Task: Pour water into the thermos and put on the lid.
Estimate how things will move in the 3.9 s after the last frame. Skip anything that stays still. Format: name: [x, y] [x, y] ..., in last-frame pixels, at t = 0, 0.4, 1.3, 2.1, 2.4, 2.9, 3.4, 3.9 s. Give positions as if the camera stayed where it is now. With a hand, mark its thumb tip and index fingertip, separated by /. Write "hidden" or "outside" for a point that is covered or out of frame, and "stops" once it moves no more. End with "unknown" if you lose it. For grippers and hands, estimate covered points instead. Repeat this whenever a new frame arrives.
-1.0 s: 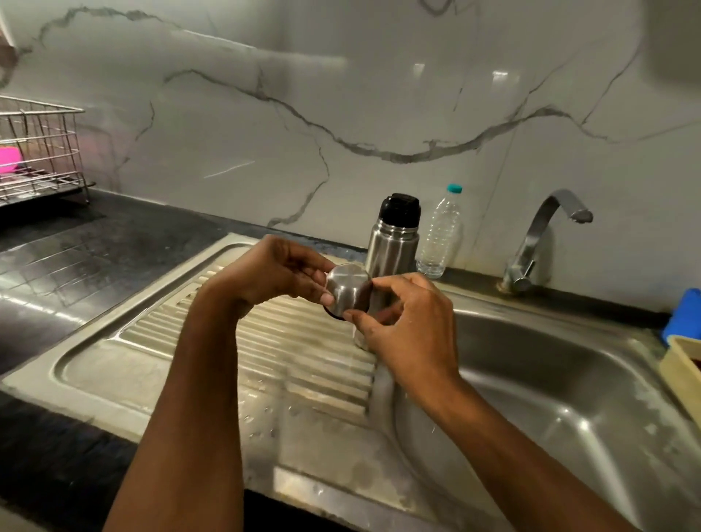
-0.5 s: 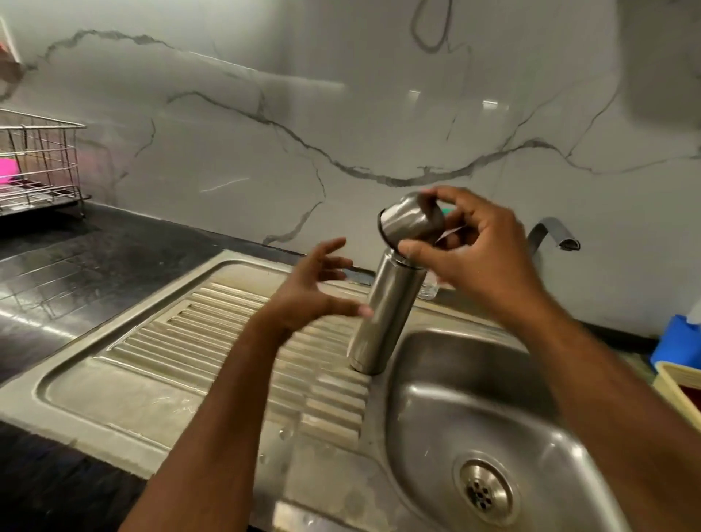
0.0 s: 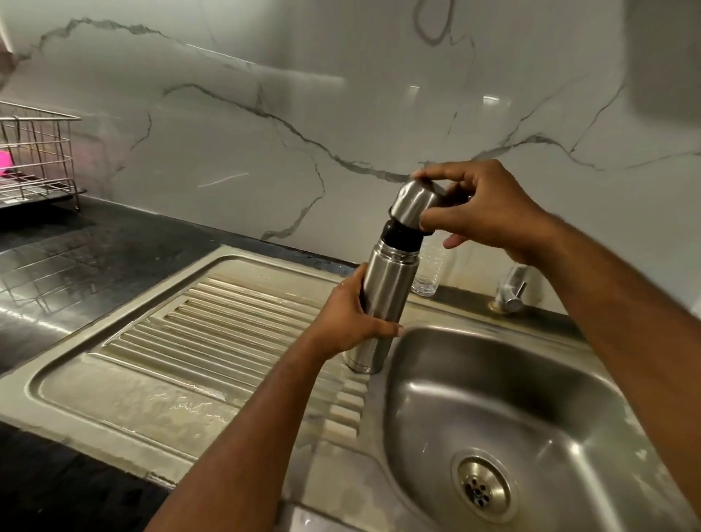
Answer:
steel thermos cup lid: [416, 204] [381, 233] [380, 233] [379, 235] [378, 236] [377, 233] [378, 233] [376, 209]
steel thermos flask: [383, 301] [368, 306] [367, 305] [369, 311] [373, 310] [373, 310] [375, 314] [374, 271]
left hand: [402, 330]/[386, 269] [399, 323]/[378, 273] [392, 321]/[376, 278] [389, 324]/[376, 281] [388, 322]/[372, 280] [393, 324]/[375, 280] [344, 340]/[347, 293] [344, 291]/[352, 260]
right hand: [421, 221]/[417, 174] [403, 254]/[361, 207] [366, 245]/[366, 217] [370, 247]/[364, 211] [352, 246]/[375, 214] [349, 244]/[381, 220] [366, 330]/[383, 285] [361, 295]/[377, 252]

